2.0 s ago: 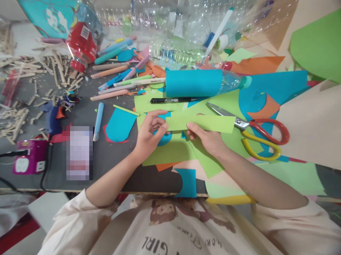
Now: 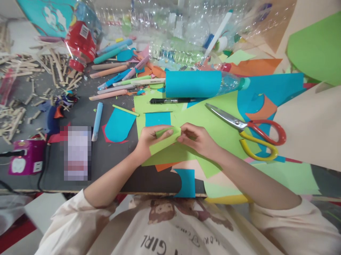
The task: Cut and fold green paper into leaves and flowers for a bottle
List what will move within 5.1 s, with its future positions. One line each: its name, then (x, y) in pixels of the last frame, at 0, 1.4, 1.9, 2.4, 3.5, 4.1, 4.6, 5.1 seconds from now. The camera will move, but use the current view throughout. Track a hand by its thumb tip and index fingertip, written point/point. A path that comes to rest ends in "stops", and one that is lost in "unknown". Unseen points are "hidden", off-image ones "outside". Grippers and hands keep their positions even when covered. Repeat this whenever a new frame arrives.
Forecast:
light green paper strip: (166, 140) (172, 129) (173, 128) (173, 127) (172, 126) (172, 128) (173, 125) (174, 125)
left hand: (178, 131)/(176, 136) (176, 128)/(174, 124) (177, 128)/(173, 122) (176, 126)/(172, 121) (172, 122)/(169, 119) (175, 125)/(171, 117) (171, 122)/(169, 120) (169, 121)/(163, 123)
right hand: (172, 141)/(181, 141) (186, 123)/(186, 130) (185, 122)/(187, 131) (184, 125)/(188, 136) (183, 126)/(186, 135) (182, 125)/(187, 127) (184, 124)/(189, 130) (184, 123)/(188, 127)

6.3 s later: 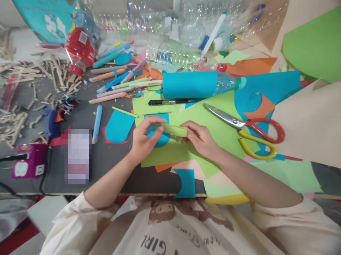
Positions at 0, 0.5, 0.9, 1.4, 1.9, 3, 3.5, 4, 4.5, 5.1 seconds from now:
light green paper strip: (174, 130) (177, 141) (175, 135) (172, 138) (176, 139) (178, 138) (168, 127) (168, 128) (171, 129) (172, 134)
scissors with red and yellow handles: (241, 125) (241, 125) (241, 125) (241, 125) (241, 125) (241, 125) (240, 126) (245, 127) (239, 157) (222, 152)
left hand: (164, 127)/(163, 125) (171, 135)/(171, 131) (178, 133)/(185, 130) (178, 136)/(180, 144) (183, 138)/(179, 151) (184, 142)/(186, 152) (175, 128)/(176, 139) (176, 127)/(178, 139) (178, 130)/(181, 141) (182, 129)/(184, 141)
right hand: (182, 129)/(179, 137) (175, 139)/(187, 139) (176, 134)/(183, 138) (175, 133)/(181, 135) (174, 137)/(180, 138) (183, 134)/(180, 128) (252, 138)/(242, 119) (256, 137)/(242, 125) (227, 165)/(220, 150) (210, 157)/(221, 160)

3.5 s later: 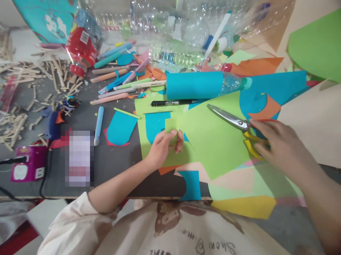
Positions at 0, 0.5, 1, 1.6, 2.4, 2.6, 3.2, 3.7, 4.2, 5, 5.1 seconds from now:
light green paper strip: (172, 129) (172, 130) (175, 131) (177, 136) (178, 137) (177, 137) (178, 138) (178, 139) (178, 141) (177, 145) (177, 145)
scissors with red and yellow handles: (245, 127) (250, 129) (246, 160) (230, 155) (227, 152) (226, 152) (225, 154) (223, 154) (223, 153) (224, 151) (227, 144)
left hand: (180, 130)/(181, 141) (181, 129)/(183, 141) (183, 132)/(186, 143) (187, 131)/(189, 143) (190, 134)/(190, 147) (191, 134)/(191, 148) (192, 135)/(190, 149) (190, 135)/(190, 149) stops
right hand: (258, 139)/(247, 120) (262, 138)/(247, 126) (234, 168)/(225, 152) (217, 160)/(227, 163) (214, 157)/(222, 161) (215, 158)/(223, 161) (221, 158)/(216, 160) (214, 158)/(212, 159) (215, 159)/(214, 160) (214, 158)/(217, 155) (216, 151)/(223, 149)

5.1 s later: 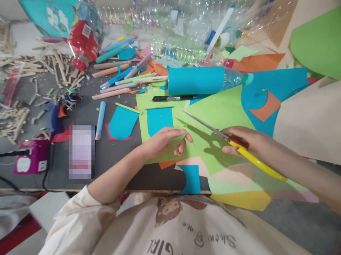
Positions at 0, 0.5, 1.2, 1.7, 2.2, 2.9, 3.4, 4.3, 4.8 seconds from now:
light green paper strip: (177, 139) (176, 131) (185, 126) (188, 121) (185, 123) (186, 125) (186, 124) (192, 122) (192, 122)
scissors with red and yellow handles: (226, 138) (255, 120) (258, 118) stops
left hand: (190, 130)/(190, 144) (177, 119)/(190, 132) (185, 129)/(188, 133) (181, 130)/(182, 121) (184, 130)/(179, 134) (180, 131)/(185, 133) (179, 131)/(183, 124) (186, 137)/(185, 137) (181, 138)/(192, 134)
right hand: (215, 145)/(222, 144) (263, 124)/(259, 115) (188, 118)/(188, 124) (189, 117)/(196, 119) (195, 114)/(193, 121) (184, 120)/(193, 123) (186, 119)/(194, 121) (196, 110)/(201, 114) (198, 107)/(205, 113)

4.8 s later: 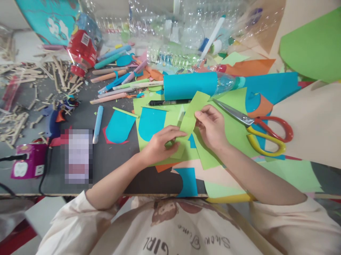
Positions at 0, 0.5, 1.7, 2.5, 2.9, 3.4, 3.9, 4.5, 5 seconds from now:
light green paper strip: (188, 126) (185, 132) (176, 141) (176, 140) (175, 139) (176, 143) (178, 149) stops
scissors with red and yellow handles: (249, 121) (249, 121) hidden (249, 124) (241, 136) (234, 138) (220, 144) stops
left hand: (177, 142)/(187, 138) (181, 144)/(190, 130) (175, 133)/(179, 128) (171, 136)/(179, 127) (172, 136)/(179, 126) (174, 138)/(182, 126) (178, 143)/(188, 132) stops
right hand: (192, 111)/(200, 116) (187, 118)/(193, 122) unknown

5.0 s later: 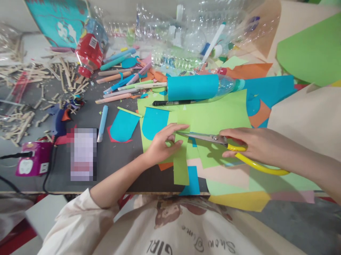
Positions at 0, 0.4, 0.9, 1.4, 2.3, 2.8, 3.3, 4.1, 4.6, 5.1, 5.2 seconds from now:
light green paper strip: (181, 147) (180, 146) (175, 138) (176, 140) (183, 135) (183, 130) (177, 130) (179, 131) (181, 136) stops
scissors with red and yellow handles: (222, 140) (225, 141) (239, 128) (235, 128) (234, 127) (234, 127) (235, 128) (235, 137) (221, 137) stops
left hand: (181, 140)/(189, 129) (180, 139)/(188, 127) (174, 129)/(176, 114) (176, 131)/(172, 109) (180, 134)/(177, 118) (186, 138)/(187, 129) (176, 132)/(179, 121) (179, 135)/(181, 121) (181, 139)/(187, 127) stops
right hand: (218, 152)/(216, 141) (223, 150)/(221, 140) (238, 135)/(238, 126) (242, 134)/(237, 126) (192, 134)/(183, 132) (199, 128)/(191, 109) (254, 141)/(242, 123) (233, 147)/(235, 137) (219, 151)/(220, 136) stops

